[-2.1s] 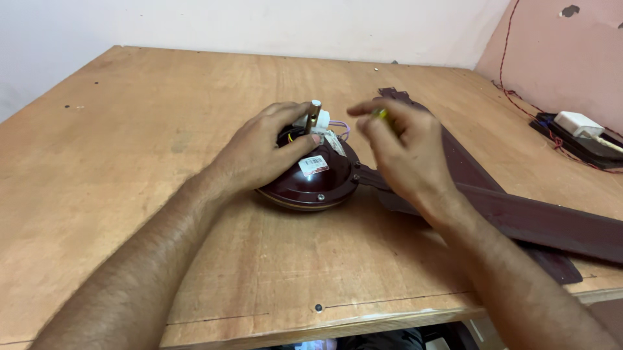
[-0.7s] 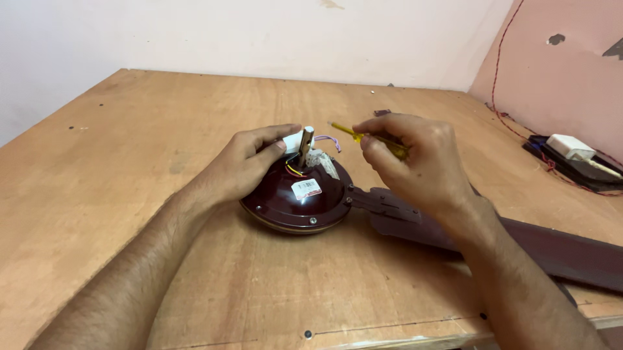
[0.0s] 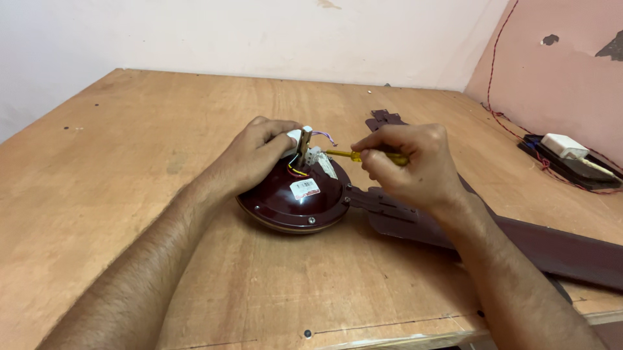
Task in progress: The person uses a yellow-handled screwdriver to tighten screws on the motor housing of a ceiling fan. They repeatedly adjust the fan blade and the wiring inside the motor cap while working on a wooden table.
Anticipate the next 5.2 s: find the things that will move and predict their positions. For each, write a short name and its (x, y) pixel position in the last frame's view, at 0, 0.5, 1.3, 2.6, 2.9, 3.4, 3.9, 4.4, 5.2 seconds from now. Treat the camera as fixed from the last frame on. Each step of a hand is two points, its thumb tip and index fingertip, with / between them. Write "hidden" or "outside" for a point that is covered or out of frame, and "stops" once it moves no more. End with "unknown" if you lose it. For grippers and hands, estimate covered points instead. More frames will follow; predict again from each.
yellow-handled screwdriver: (364, 157) (366, 155) (365, 161) (341, 150) (342, 152) (358, 156) (356, 159) (347, 151) (354, 160)
left hand: (291, 136)/(301, 129) (297, 128)/(302, 129) (295, 128)/(302, 130) (310, 152)/(304, 135) (309, 151)/(307, 137) stops
right hand: (372, 150)/(360, 146) (369, 153)/(361, 143) (365, 164)/(357, 155) (347, 156)/(360, 164) (347, 145)/(360, 179) (337, 156)/(361, 159) (339, 161)/(363, 167) (354, 143)/(371, 175) (353, 142)/(357, 179)

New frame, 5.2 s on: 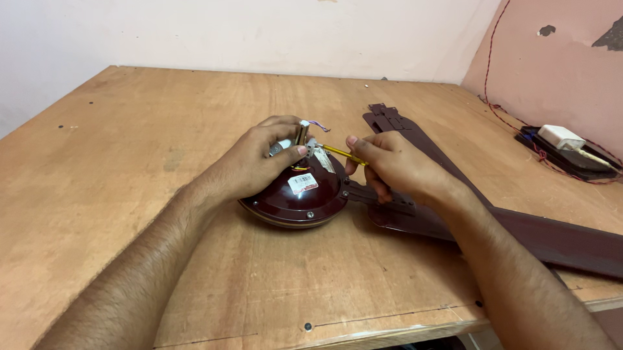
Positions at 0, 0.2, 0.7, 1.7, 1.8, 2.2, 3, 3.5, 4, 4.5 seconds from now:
yellow-handled screwdriver: (350, 157) (353, 158) (337, 149) (334, 149) (348, 153) (348, 151) (362, 150) (341, 156) stops
right hand: (348, 138)/(354, 175) (348, 140)/(354, 176) (345, 147)/(356, 151) (345, 155)/(361, 160) (349, 140)/(361, 170) (344, 155)/(360, 156) (357, 163)/(372, 176) (351, 159)/(356, 158) (351, 155)/(357, 153) (347, 156)/(352, 152)

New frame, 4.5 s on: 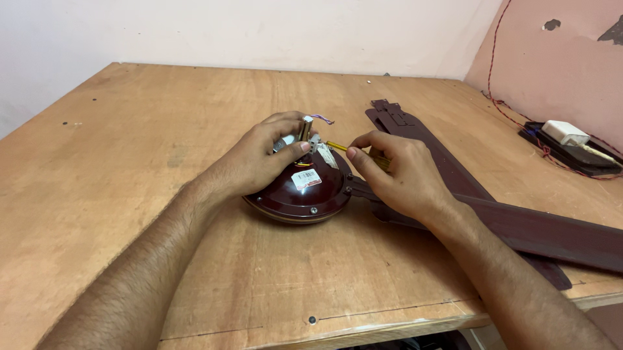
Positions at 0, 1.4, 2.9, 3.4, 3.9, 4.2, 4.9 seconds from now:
yellow-handled screwdriver: (346, 149) (351, 154) (343, 158) (351, 161) (352, 161) (343, 160) (350, 163)
right hand: (349, 152)/(354, 148) (361, 142)/(364, 157) (346, 153)/(348, 138) (343, 167)/(355, 129) (342, 166)/(353, 122) (350, 147)/(349, 129) (343, 170)/(359, 148)

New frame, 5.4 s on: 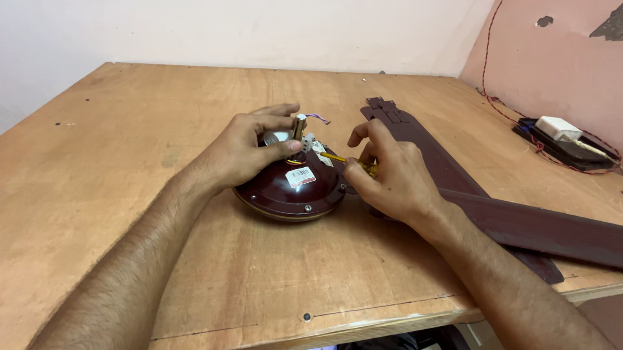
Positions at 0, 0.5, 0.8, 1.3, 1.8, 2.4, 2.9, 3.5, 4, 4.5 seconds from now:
yellow-handled screwdriver: (345, 160) (344, 161) (341, 161) (336, 166) (335, 165) (325, 158) (325, 157) (325, 158) (323, 156) (332, 163)
left hand: (300, 146)/(301, 123) (291, 137)/(299, 123) stops
right hand: (352, 161)/(356, 139) (343, 164)/(349, 148) (337, 167)/(345, 155) (332, 172)/(337, 145) (331, 172)/(339, 146) (336, 168)/(334, 132) (338, 166)/(334, 133) (329, 168)/(327, 135) (329, 165)/(331, 128) (331, 171)/(325, 118)

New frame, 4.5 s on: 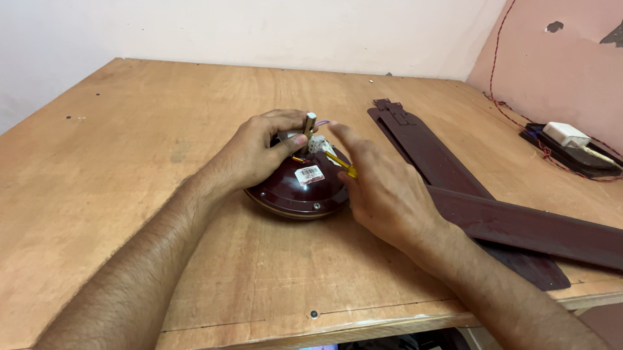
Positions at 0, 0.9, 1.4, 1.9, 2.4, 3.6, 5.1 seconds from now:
yellow-handled screwdriver: (344, 165) (362, 146) (364, 164) (346, 171) (351, 159) (352, 135) (339, 144)
left hand: (305, 139)/(311, 124) (304, 136)/(308, 109) (294, 115)/(302, 99) (301, 128)/(307, 118) (297, 127)/(298, 130) (312, 134)/(310, 136) (298, 161)/(292, 156)
right hand: (342, 173)/(339, 120) (363, 155)/(367, 145) (354, 166)/(356, 140) (345, 174)/(327, 147) (330, 156)/(333, 150) (328, 141)/(329, 144) (327, 154)/(341, 151)

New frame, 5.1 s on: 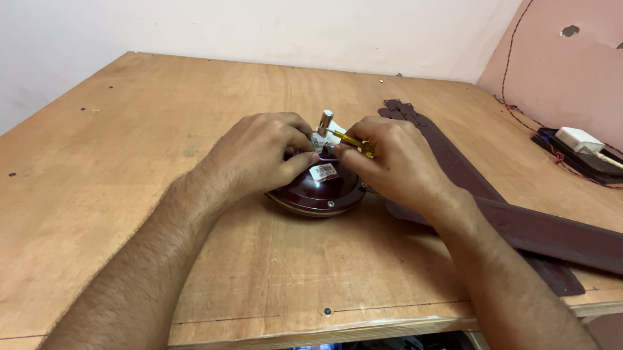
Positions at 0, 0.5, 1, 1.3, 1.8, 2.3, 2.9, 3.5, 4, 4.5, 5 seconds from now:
yellow-handled screwdriver: (354, 143) (354, 143) (353, 139) (364, 130) (365, 126) (364, 127) (371, 129) (371, 129) (373, 128) stops
maroon ceiling fan motor with wiring: (316, 179) (317, 179) (317, 180) (319, 179) (319, 179) (319, 179) (324, 189) (323, 182) (323, 181) (326, 183) (319, 179)
left hand: (312, 159)/(306, 153) (314, 162)/(308, 155) (317, 162)/(309, 153) (317, 160)/(309, 154) (318, 158)/(311, 154) (318, 159)/(313, 151) (337, 148)/(338, 128) (336, 147)/(330, 136) (336, 142)/(327, 136) (336, 136)/(330, 140) (327, 122)/(323, 117)
right hand: (342, 153)/(355, 150) (339, 148)/(349, 138) (339, 146)/(350, 139) (335, 150)/(350, 150) (336, 149)/(341, 151) (336, 151)/(342, 150) (346, 144)/(345, 148) (349, 139)/(349, 151) (342, 148)/(347, 142) (349, 140)/(348, 142) (343, 135)/(345, 138)

